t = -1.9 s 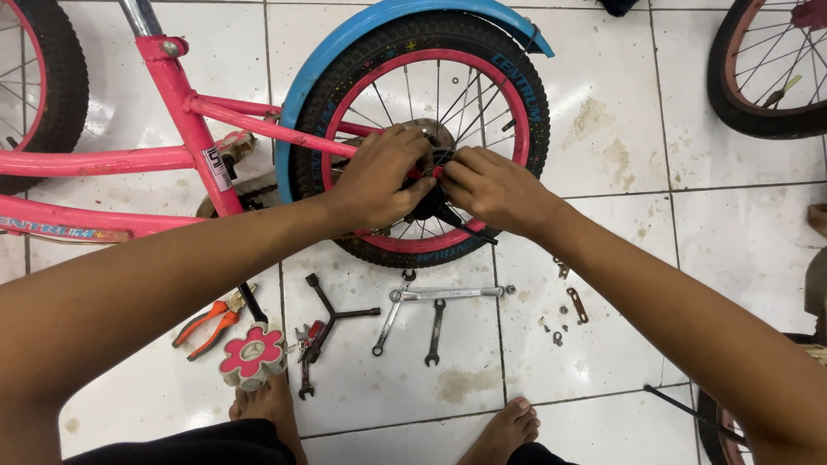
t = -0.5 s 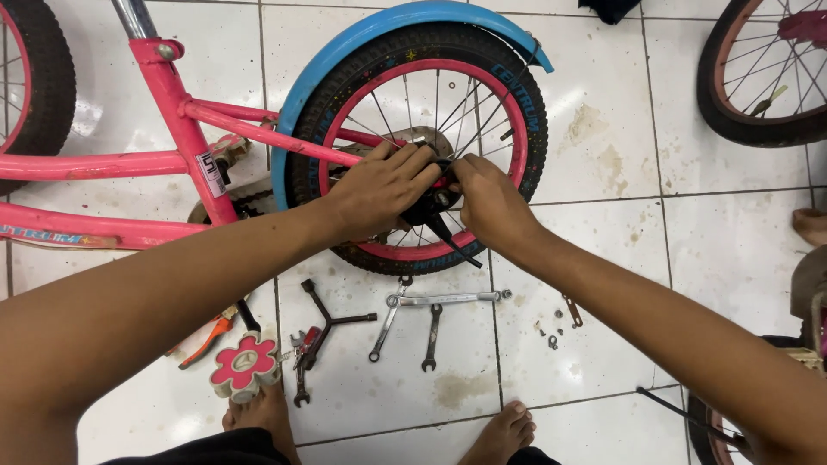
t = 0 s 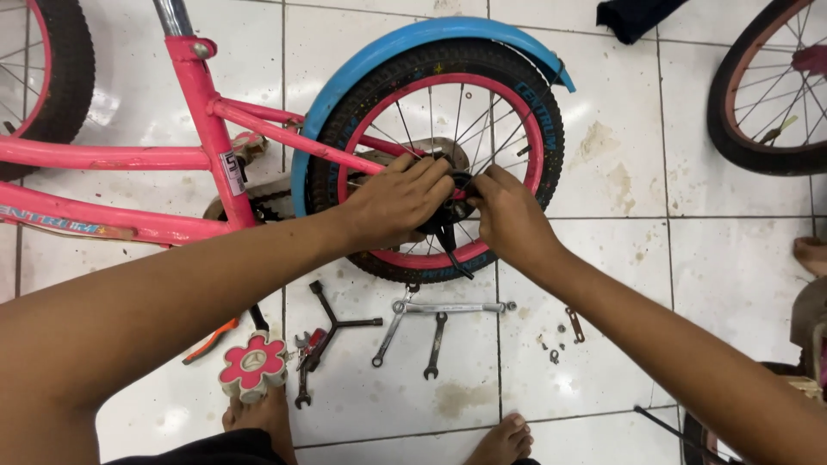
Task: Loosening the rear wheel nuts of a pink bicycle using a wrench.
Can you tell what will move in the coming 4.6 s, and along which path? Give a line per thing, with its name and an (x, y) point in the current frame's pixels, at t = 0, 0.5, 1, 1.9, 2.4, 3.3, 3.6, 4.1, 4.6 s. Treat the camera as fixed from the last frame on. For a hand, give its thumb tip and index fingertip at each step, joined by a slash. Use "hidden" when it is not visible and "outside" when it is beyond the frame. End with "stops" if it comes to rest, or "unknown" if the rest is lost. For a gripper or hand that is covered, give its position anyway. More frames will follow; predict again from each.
left hand: (415, 232)/(450, 179) (408, 226)/(446, 194) (411, 224)/(446, 191) (412, 225)/(443, 193) (411, 222)/(443, 192) (411, 223)/(440, 188) (405, 219)/(439, 180) (435, 234)/(448, 185) (431, 236)/(446, 182)
right hand: (476, 200)/(473, 195) (459, 205)/(459, 200) (461, 205)/(457, 200) (462, 205)/(462, 198) (452, 210)/(456, 195) (465, 243)/(477, 231) (432, 261)/(438, 255) (436, 263)/(444, 261) (472, 204)/(475, 192)

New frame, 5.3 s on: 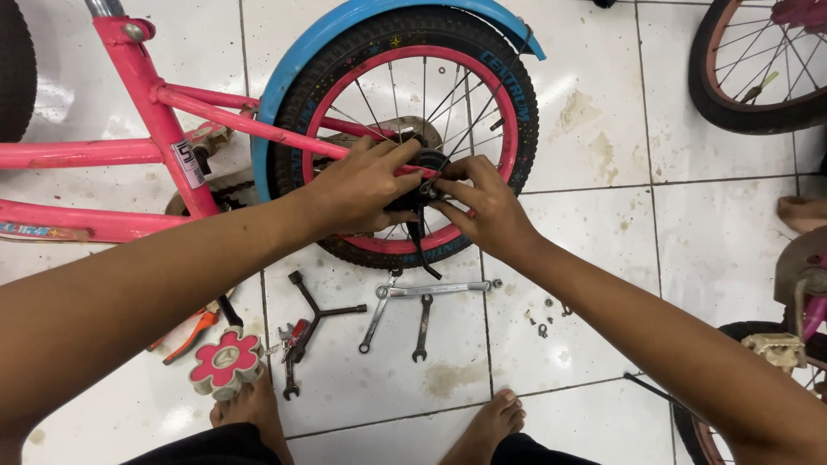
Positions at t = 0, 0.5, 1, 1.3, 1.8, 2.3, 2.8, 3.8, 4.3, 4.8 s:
left hand: (409, 218)/(419, 178) (407, 217)/(420, 177) (408, 216)/(422, 176) (407, 216)/(420, 175) (409, 216)/(421, 175) (409, 217)/(421, 177) (411, 218)/(422, 176) (409, 209)/(421, 176) (410, 207)/(423, 175) (414, 202)/(423, 168)
right hand: (435, 198)/(433, 184) (425, 198)/(431, 184) (427, 195)/(429, 186) (434, 190)/(436, 182) (422, 192)/(431, 180) (414, 204)/(437, 181) (418, 199)/(435, 181) (429, 196)/(430, 182) stops

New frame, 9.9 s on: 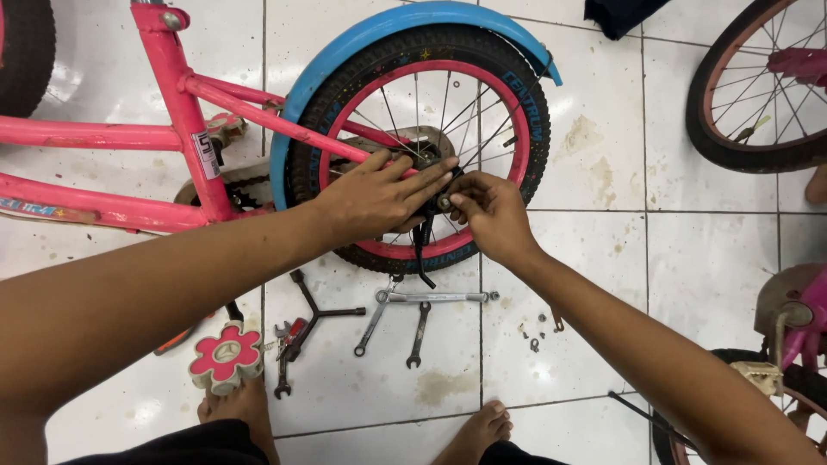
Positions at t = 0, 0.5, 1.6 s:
black band brake with lever arm: (423, 225) (422, 226) (423, 248)
small metal axle nut: (445, 201) (465, 206) (444, 229)
left hand: (422, 212)/(446, 175) (421, 216)/(444, 178) (437, 227)/(443, 220)
right hand: (455, 198)/(447, 194) (474, 199)/(467, 195) (453, 225)/(448, 219)

